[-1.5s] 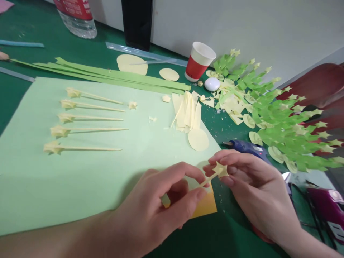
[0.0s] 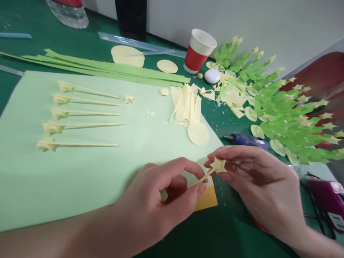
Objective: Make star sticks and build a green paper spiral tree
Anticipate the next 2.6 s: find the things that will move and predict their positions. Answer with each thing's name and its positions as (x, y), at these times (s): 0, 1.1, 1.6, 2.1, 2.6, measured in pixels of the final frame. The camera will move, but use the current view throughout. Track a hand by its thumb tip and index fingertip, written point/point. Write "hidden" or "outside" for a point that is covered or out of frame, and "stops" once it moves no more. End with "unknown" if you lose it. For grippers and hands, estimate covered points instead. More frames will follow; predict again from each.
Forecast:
yellow paper star: (218, 166) (219, 162) (232, 161) (192, 127) hidden
rolled yellow paper stick: (201, 181) (197, 184) (207, 184) (192, 159) (107, 37)
left hand: (202, 186)/(200, 192) (213, 193)/(204, 183) (213, 197)/(212, 230) (207, 172)/(209, 204) (194, 194)/(207, 204)
right hand: (214, 174)/(223, 156) (217, 170)/(223, 158) (224, 165)/(230, 146) (190, 164)/(192, 171) (100, 32)/(100, 47)

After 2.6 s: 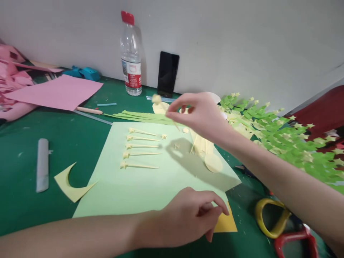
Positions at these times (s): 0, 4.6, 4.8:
yellow paper star: (156, 99) (140, 125) (140, 125)
rolled yellow paper stick: (171, 118) (153, 128) (153, 128)
rolled yellow paper stick: (193, 144) (215, 146) (248, 196)
left hand: (215, 208)/(226, 218) (188, 220)/(193, 213) (235, 188)/(233, 204)
right hand: (169, 117)/(167, 121) (211, 148)/(210, 152) (237, 174)/(238, 181)

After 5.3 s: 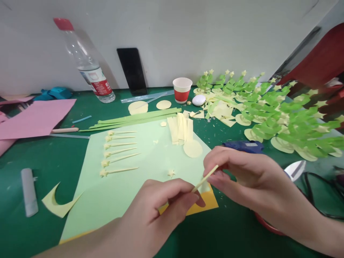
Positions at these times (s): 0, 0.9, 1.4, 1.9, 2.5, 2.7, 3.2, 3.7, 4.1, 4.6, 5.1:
rolled yellow paper stick: (200, 183) (194, 185) (196, 186) (200, 187) (199, 186) (199, 187) (199, 186) (199, 188) (204, 202) (202, 199) (202, 198)
left hand: (195, 190)/(202, 213) (192, 186)/(202, 217) (198, 186)/(202, 220) (196, 193)/(205, 226) (196, 192)/(202, 224) (197, 192)/(203, 224) (199, 191)/(203, 226) (202, 192)/(205, 225) (204, 200)/(207, 227) (203, 198)/(206, 224) (201, 196)/(205, 224)
right hand: (207, 178)/(211, 186) (245, 130)/(253, 148) (223, 130)/(212, 114) (212, 171)/(213, 178) (218, 152)/(232, 170) (220, 161)/(229, 166) (218, 156)/(223, 157) (221, 122)/(218, 130) (209, 121)/(216, 125) (210, 120)/(222, 127) (219, 123)/(218, 126)

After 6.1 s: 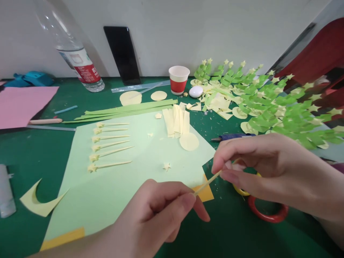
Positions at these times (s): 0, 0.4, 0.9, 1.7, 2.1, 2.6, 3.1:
rolled yellow paper stick: (200, 189) (200, 189) (198, 183) (198, 184) (197, 184) (194, 178) (188, 178)
blue hot glue gun: (239, 137) (239, 137) (239, 137) (239, 137) (239, 137) (239, 137) (250, 145)
left hand: (196, 194)/(204, 229) (195, 195)/(206, 230) (193, 191)/(195, 223) (193, 192)/(197, 221) (191, 192)/(196, 221) (190, 182)/(193, 207) (186, 177)/(186, 200)
right hand: (211, 173)/(213, 184) (211, 177)/(219, 187) (212, 172)/(219, 186) (211, 170)/(216, 179) (211, 175)/(217, 183) (224, 144)/(224, 156) (249, 155)/(267, 160)

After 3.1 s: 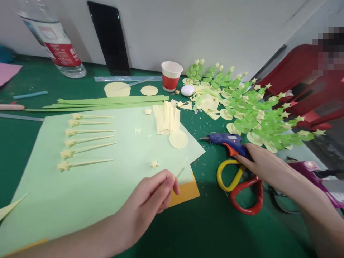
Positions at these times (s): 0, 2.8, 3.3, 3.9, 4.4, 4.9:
yellow paper star: (155, 165) (155, 165) (155, 165) (179, 151) (183, 151) (181, 154)
rolled yellow paper stick: (177, 176) (179, 178) (184, 188) (178, 187) (173, 172) (173, 176)
blue hot glue gun: (235, 145) hidden (227, 147) stops
left hand: (175, 176)/(174, 199) (175, 179)/(184, 195) (179, 190)/(182, 214) (176, 187)/(180, 208) (171, 176)/(173, 192) (173, 177)/(174, 193)

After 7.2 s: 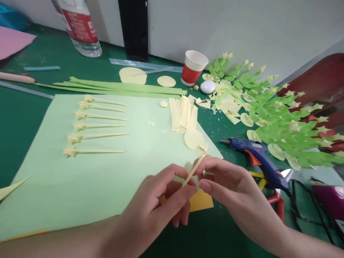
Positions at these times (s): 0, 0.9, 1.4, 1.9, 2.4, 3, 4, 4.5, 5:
yellow paper star: (203, 149) hidden (104, 87) (97, 94) (93, 94) stops
rolled yellow paper stick: (191, 174) (188, 132) (133, 106) (116, 98) (115, 99) (117, 99) (118, 101) (110, 98) (104, 98)
left hand: (196, 183)/(193, 195) (205, 199)/(197, 197) (193, 204)/(192, 212) (194, 205)/(195, 215) (193, 205)/(197, 217) (195, 206)/(197, 219) (195, 208)/(199, 218) (195, 207)/(193, 219) (197, 210)/(193, 223)

